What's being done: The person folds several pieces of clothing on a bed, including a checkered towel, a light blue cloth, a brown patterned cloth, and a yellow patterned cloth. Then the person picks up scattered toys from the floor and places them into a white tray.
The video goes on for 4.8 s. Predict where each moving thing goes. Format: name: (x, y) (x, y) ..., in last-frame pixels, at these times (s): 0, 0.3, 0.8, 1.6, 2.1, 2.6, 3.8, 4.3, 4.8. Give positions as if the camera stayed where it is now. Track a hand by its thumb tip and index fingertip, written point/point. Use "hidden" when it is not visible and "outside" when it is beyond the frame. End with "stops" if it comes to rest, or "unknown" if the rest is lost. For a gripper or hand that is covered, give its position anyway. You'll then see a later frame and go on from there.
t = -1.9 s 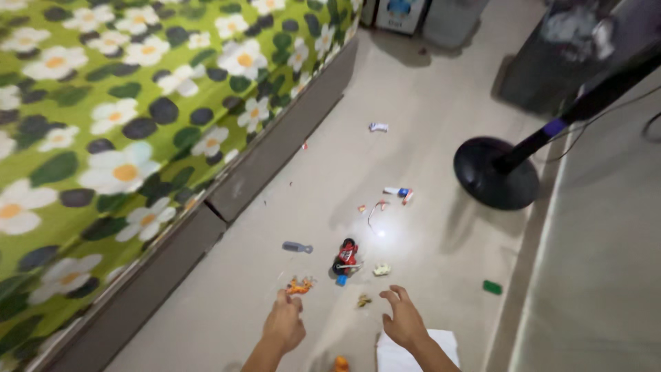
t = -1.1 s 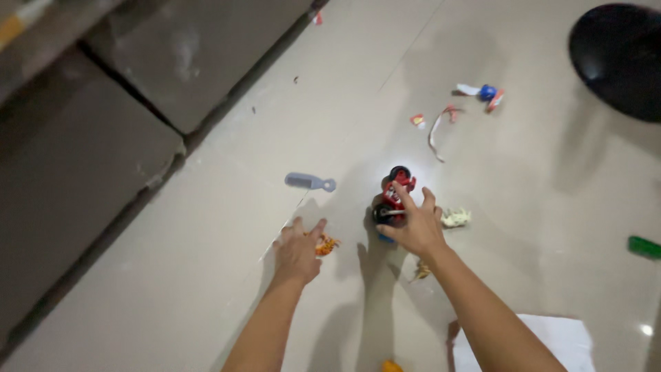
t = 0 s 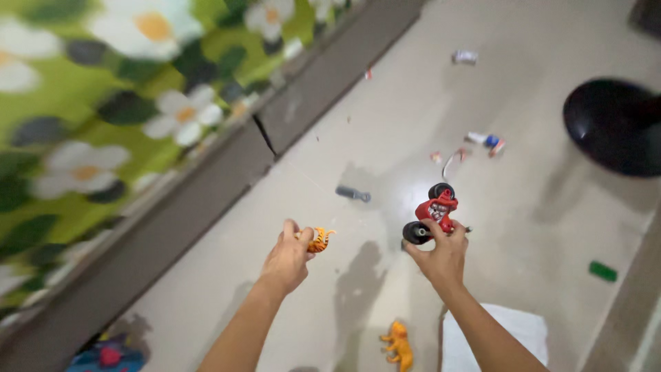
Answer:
orange striped toy tiger: (316, 240) (231, 167) hidden hidden hidden hidden hidden hidden outside
red toy motorcycle: (435, 214) (459, 106) hidden hidden hidden hidden outside outside outside
left hand: (310, 255)/(310, 237) (225, 197)/(218, 162) unknown
right hand: (407, 245)/(423, 221) (416, 180)/(446, 131) unknown

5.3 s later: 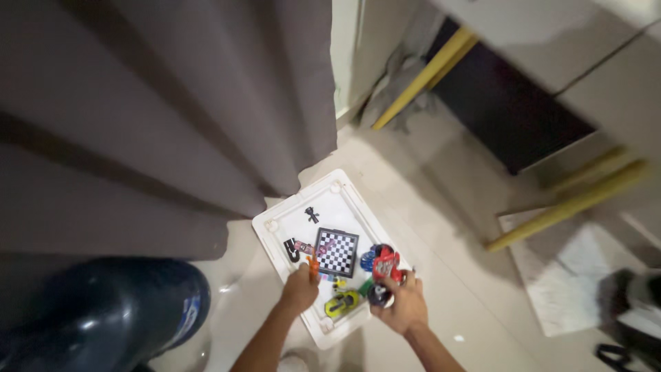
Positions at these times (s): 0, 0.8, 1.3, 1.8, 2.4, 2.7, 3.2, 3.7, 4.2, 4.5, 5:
orange striped toy tiger: (313, 267) (358, 252) stops
red toy motorcycle: (384, 271) (381, 236) stops
left hand: (317, 273)/(309, 274) (301, 270)/(287, 246) (339, 327)/(338, 303) outside outside unknown
right hand: (373, 308)/(376, 278) (338, 265)/(340, 248) (452, 370)/(442, 357) outside unknown

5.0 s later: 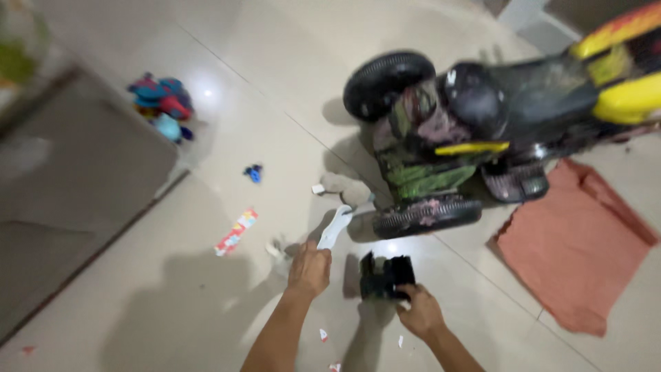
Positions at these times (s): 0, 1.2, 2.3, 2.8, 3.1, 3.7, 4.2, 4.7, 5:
white toy hanger with gray plush animals: (332, 231) hidden hidden outside outside outside outside outside hidden
black and green toy truck: (386, 277) outside hidden outside outside outside outside outside hidden

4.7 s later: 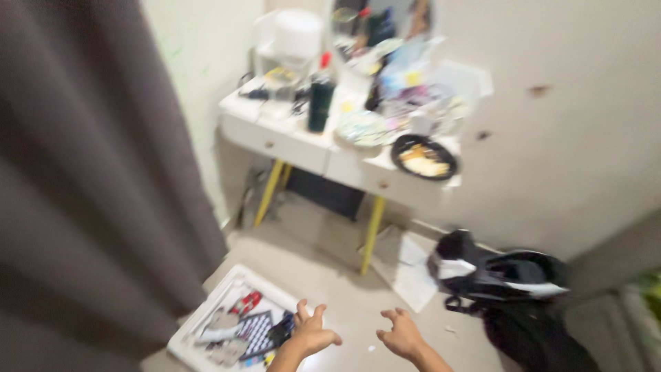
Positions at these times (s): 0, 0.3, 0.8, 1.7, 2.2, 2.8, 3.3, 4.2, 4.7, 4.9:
left hand: (339, 344)/(323, 307) (430, 352)/(420, 300) outside unknown
right hand: (380, 334)/(384, 314) (475, 362)/(484, 336) outside unknown

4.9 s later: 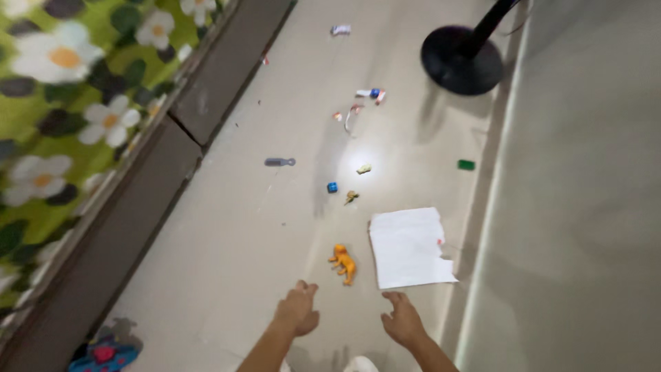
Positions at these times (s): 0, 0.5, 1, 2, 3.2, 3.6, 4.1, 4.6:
orange toy lion: (344, 263) (348, 260) (350, 242) hidden hidden hidden hidden hidden
left hand: (315, 315)/(313, 289) (341, 269)/(334, 251) (343, 243)/(338, 239) unknown
right hand: (384, 316)/(386, 295) (353, 277)/(365, 265) (349, 253)/(353, 240) unknown

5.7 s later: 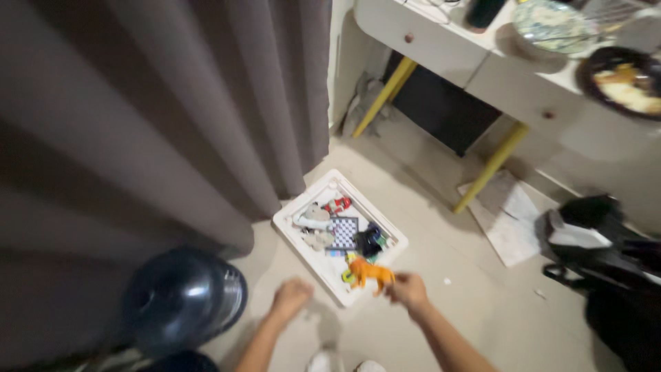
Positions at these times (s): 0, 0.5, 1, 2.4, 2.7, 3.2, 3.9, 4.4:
orange toy lion: (371, 273) (357, 260) (325, 284) hidden hidden hidden hidden hidden
left hand: (312, 289)/(308, 290) (318, 309)/(313, 310) (331, 306)/(326, 307) unknown
right hand: (385, 280)/(383, 281) (365, 270)/(368, 272) (407, 314)/(405, 312) unknown

